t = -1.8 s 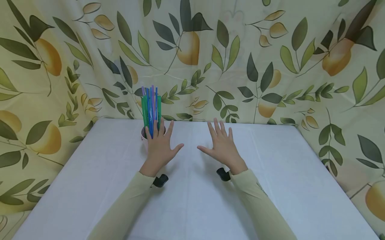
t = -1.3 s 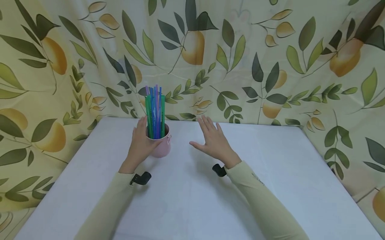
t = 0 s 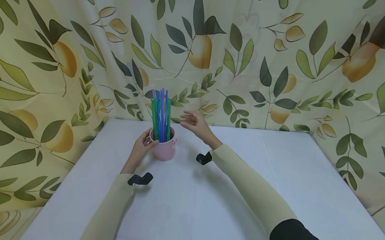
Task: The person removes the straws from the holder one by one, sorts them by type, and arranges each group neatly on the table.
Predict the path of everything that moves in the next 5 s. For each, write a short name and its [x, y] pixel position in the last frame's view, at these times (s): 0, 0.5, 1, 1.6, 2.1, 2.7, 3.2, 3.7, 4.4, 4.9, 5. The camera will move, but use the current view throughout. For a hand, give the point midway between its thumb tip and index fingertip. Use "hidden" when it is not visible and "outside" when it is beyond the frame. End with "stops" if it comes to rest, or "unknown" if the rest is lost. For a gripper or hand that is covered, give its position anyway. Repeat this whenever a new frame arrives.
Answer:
green wrapped straw: [169, 120] [169, 120] [169, 120] [168, 120] [170, 118] [174, 114] [176, 111] [181, 105] [193, 93] [209, 100] [212, 103]
right hand: [189, 117] [183, 117] [178, 118] [175, 120] [177, 118] [181, 109] [183, 106] [188, 98] [202, 85] [216, 92] [220, 95]

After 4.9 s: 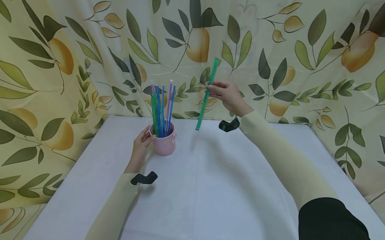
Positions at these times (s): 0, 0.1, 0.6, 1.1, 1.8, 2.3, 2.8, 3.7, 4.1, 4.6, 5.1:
green wrapped straw: [207, 94] [211, 97] [234, 112] [253, 122] [269, 138] [274, 146] [273, 148] [268, 153] stops
right hand: [215, 87] [218, 89] [239, 104] [258, 113] [274, 127] [276, 134] [275, 137] [271, 143] stops

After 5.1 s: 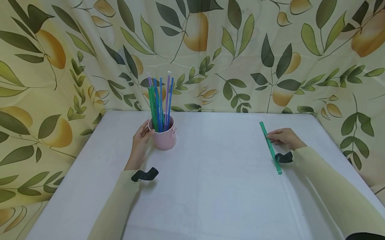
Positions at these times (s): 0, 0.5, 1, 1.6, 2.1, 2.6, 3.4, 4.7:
right hand: [274, 136] [277, 134] [274, 126] [256, 111] [232, 106] [218, 103] [194, 97] [175, 107]

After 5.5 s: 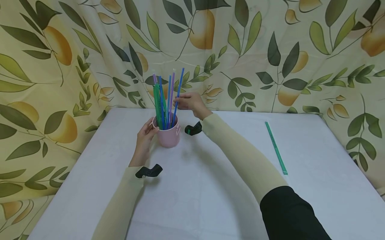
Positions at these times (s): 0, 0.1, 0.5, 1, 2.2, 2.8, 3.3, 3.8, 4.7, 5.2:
blue wrapped straw: [178, 98] [178, 97] [180, 94] [183, 88] [205, 81] [219, 102] [240, 111] [256, 120] [254, 134] [253, 140]
right hand: [182, 99] [183, 98] [184, 94] [188, 87] [209, 78] [222, 97] [241, 107] [258, 114] [256, 126] [256, 130]

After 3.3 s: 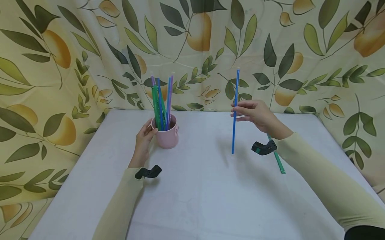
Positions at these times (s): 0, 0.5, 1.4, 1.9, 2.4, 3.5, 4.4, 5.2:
blue wrapped straw: [236, 111] [254, 120] [251, 133] [250, 139] [249, 142] [247, 144] [246, 151] [246, 151]
right hand: [238, 107] [255, 114] [254, 126] [254, 131] [254, 134] [254, 135] [253, 125] [228, 111]

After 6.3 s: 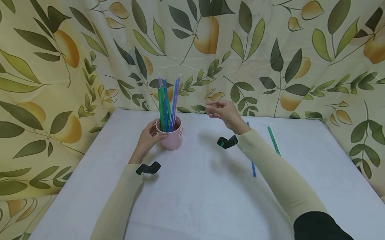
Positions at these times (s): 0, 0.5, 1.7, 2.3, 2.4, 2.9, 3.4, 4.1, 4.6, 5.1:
purple wrapped straw: [175, 104] [175, 104] [176, 104] [176, 105] [176, 105] [179, 102] [181, 100] [188, 90] [199, 86] [210, 92]
right hand: [213, 106] [201, 102] [182, 104] [182, 108] [182, 109] [185, 107] [186, 103] [194, 91] [205, 86] [216, 93]

